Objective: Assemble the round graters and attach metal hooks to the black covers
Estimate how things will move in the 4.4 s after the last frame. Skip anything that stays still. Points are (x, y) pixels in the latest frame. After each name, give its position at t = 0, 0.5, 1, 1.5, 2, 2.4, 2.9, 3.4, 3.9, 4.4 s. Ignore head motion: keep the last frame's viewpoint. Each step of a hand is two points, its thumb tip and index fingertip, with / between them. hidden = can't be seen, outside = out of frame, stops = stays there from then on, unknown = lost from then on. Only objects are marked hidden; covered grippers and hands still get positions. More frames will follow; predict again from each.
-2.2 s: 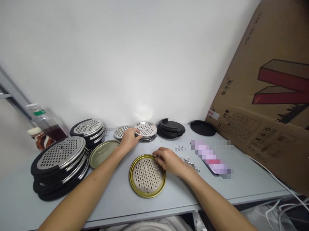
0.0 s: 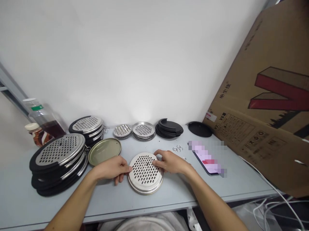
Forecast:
round black cover: (169, 124) (169, 124) (169, 124) (169, 124) (169, 124) (169, 124) (168, 126) (168, 125) (193, 161) (173, 168)
left hand: (135, 168)/(125, 176) (137, 169)/(126, 175) (137, 170)/(126, 176) (140, 200)/(145, 164) (139, 198)/(144, 163) (139, 199)/(144, 162) (138, 201)/(143, 162) (138, 200)/(143, 162) (134, 198)/(140, 161) (133, 196)/(140, 160)
right hand: (154, 162)/(153, 158) (155, 163)/(152, 157) (156, 168)/(154, 158) (162, 194)/(149, 157) (161, 192)/(147, 156) (160, 190)/(148, 154) (163, 132)/(163, 129) (166, 122)/(167, 124) (202, 152)/(196, 150) (184, 164)/(173, 159)

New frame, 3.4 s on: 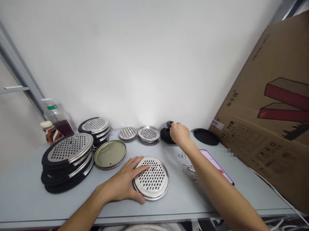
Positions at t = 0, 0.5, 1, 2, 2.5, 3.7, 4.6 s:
round silver grater lid: (151, 177) (147, 176) (148, 173) (147, 169) (151, 170) (149, 164) hidden
round black cover: (174, 130) (200, 169) (178, 174) (157, 170) (154, 171) (151, 166) (147, 176)
left hand: (143, 205)/(149, 166) (138, 203)/(146, 165) (137, 200)/(145, 163) (145, 187)/(146, 162) (148, 192)/(147, 158) (143, 183)/(141, 151) (137, 162)/(139, 154)
right hand: (172, 127)/(173, 129) (210, 159)/(204, 157) (190, 171)/(179, 165) unknown

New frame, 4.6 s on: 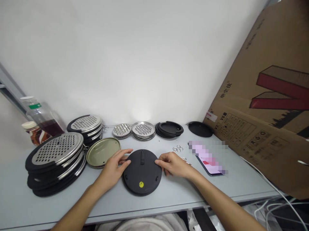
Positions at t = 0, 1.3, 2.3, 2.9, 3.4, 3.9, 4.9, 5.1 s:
small metal ring: hidden hidden (175, 152) (177, 140) (175, 139) (173, 138) (144, 157) (144, 158)
metal carabiner hook: hidden hidden hidden (184, 163) (179, 163) (178, 161) (141, 158) (142, 158)
left hand: (130, 159)/(133, 151) (140, 197)/(142, 164) (141, 193)/(142, 164) (182, 166)/(182, 160) (178, 167)/(180, 164) (178, 165)/(177, 163) (143, 160)/(146, 155) (143, 159)/(147, 155)
right hand: (155, 160)/(163, 169) (154, 155)/(153, 161) (183, 159)/(177, 157) (179, 141)/(178, 141) (177, 140)/(178, 142) (175, 140)/(174, 138) (145, 159)/(145, 158) (144, 160)/(145, 159)

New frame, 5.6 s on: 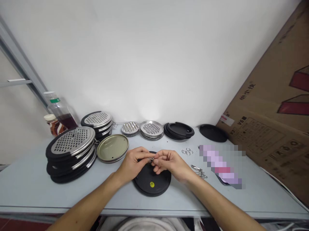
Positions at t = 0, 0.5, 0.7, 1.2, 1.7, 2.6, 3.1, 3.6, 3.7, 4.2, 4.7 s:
small metal ring: (153, 159) (152, 159) (153, 160) (153, 163) (151, 159) (151, 159) (147, 154) (150, 154) (150, 155) (155, 159) (151, 150)
metal carabiner hook: (150, 159) (150, 159) (150, 159) (150, 161) (149, 158) (153, 160) (153, 156) (153, 154) (153, 156) (157, 159) (155, 151)
left hand: (150, 158)/(157, 156) (151, 158)/(156, 157) (153, 160)/(156, 157) (152, 163)/(155, 162) (152, 158)/(153, 158) (149, 158)/(153, 159) (146, 154)/(148, 154) (149, 152)/(151, 154) (151, 154)/(151, 155) (151, 159)/(155, 158) (148, 150)/(152, 149)
right hand: (154, 161)/(153, 160) (153, 160)/(154, 167) (153, 160)/(156, 169) (154, 165)/(156, 172) (155, 163)/(152, 167) (157, 163)/(153, 164) (159, 159)/(154, 157) (156, 156)/(154, 157) (155, 158)/(154, 157) (152, 165)/(150, 155) (158, 152)/(152, 150)

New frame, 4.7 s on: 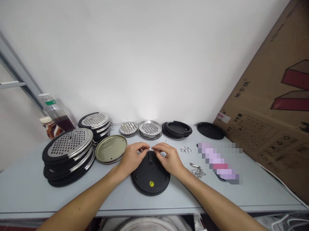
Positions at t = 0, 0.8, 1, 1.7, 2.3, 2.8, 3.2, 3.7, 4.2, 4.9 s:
left hand: (147, 149)/(151, 149) (146, 151)/(149, 150) (145, 150)/(150, 149) (146, 152)/(153, 152) (145, 153)/(153, 153) (147, 153)/(154, 152) (146, 153)/(152, 147) (147, 154)/(153, 148) (152, 162)/(155, 151) (146, 207)/(151, 162)
right hand: (157, 151)/(151, 149) (156, 152)/(148, 150) (156, 152)/(148, 149) (155, 152)/(149, 153) (156, 154)/(152, 154) (158, 153)/(154, 153) (160, 152)/(154, 147) (160, 152)/(152, 147) (158, 164)/(151, 150) (158, 207)/(156, 158)

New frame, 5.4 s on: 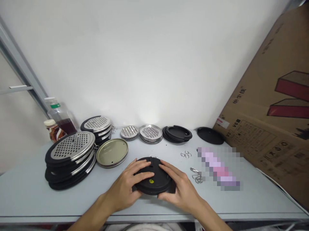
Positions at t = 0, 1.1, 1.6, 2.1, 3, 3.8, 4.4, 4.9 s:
round black cover: (153, 176) (101, 117) (99, 119) (97, 121) stops
olive-gold round metal tray: (112, 151) (112, 151) (112, 151) (112, 151) (112, 150) (149, 169) (151, 171) (151, 175)
left hand: (144, 187)/(154, 175) (98, 109)/(98, 112) unknown

